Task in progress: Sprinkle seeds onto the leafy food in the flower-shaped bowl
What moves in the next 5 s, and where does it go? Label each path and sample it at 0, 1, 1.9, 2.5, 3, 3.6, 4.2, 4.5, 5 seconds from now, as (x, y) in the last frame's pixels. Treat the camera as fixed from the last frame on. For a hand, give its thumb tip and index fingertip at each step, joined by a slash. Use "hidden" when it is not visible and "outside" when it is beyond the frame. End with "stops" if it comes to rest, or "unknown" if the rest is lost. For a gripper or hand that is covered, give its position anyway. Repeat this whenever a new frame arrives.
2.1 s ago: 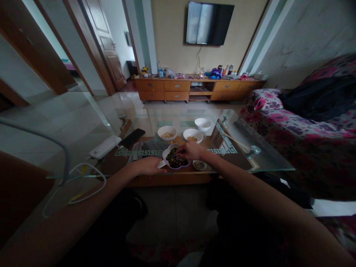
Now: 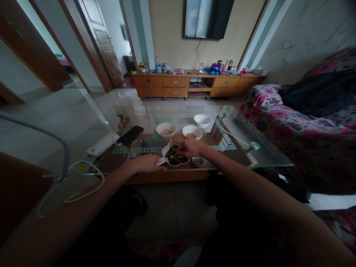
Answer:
small metal spoon: (177, 149) (190, 134) (187, 131) (178, 145) stops
right hand: (179, 153)/(178, 154) (192, 133)/(193, 134) (188, 131)/(188, 132) (179, 147)/(178, 148) (180, 149)/(177, 149) (179, 150)/(177, 150) stops

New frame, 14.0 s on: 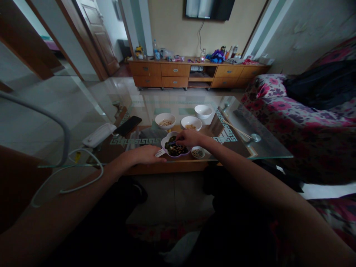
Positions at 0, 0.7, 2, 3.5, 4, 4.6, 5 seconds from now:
small metal spoon: (175, 139) (174, 140) (175, 137) (188, 122) (187, 127) (182, 138) (182, 138)
right hand: (177, 143)/(177, 144) (175, 145)/(175, 145) (177, 140)/(174, 140) (191, 121)/(189, 121) (188, 128)/(185, 128) (184, 139)/(181, 139) (183, 141)/(179, 141)

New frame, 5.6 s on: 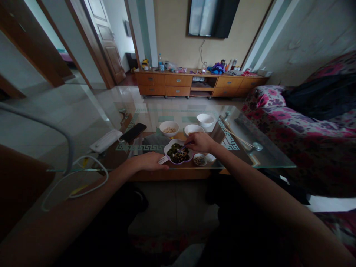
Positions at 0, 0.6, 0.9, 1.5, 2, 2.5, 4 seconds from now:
small metal spoon: (186, 145) (187, 144) (187, 144) (188, 132) (193, 129) (189, 143) (187, 146)
right hand: (188, 146)/(185, 146) (189, 145)/(186, 145) (189, 145)/(186, 146) (191, 132)/(188, 132) (196, 130)/(194, 129) (190, 145)/(187, 145) (190, 146)/(186, 147)

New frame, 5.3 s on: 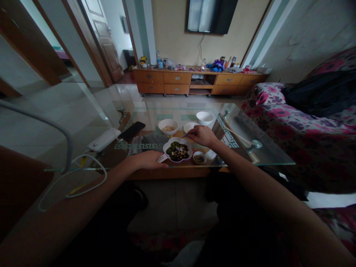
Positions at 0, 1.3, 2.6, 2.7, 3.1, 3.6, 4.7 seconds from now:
small metal spoon: (186, 135) (185, 137) (191, 134) (194, 131) (198, 134) (189, 143) (187, 146)
right hand: (189, 135)/(187, 134) (187, 138)/(185, 137) (193, 134)/(191, 133) (196, 132)/(194, 131) (201, 135)/(199, 133) (192, 145)/(188, 145) (190, 148)/(187, 148)

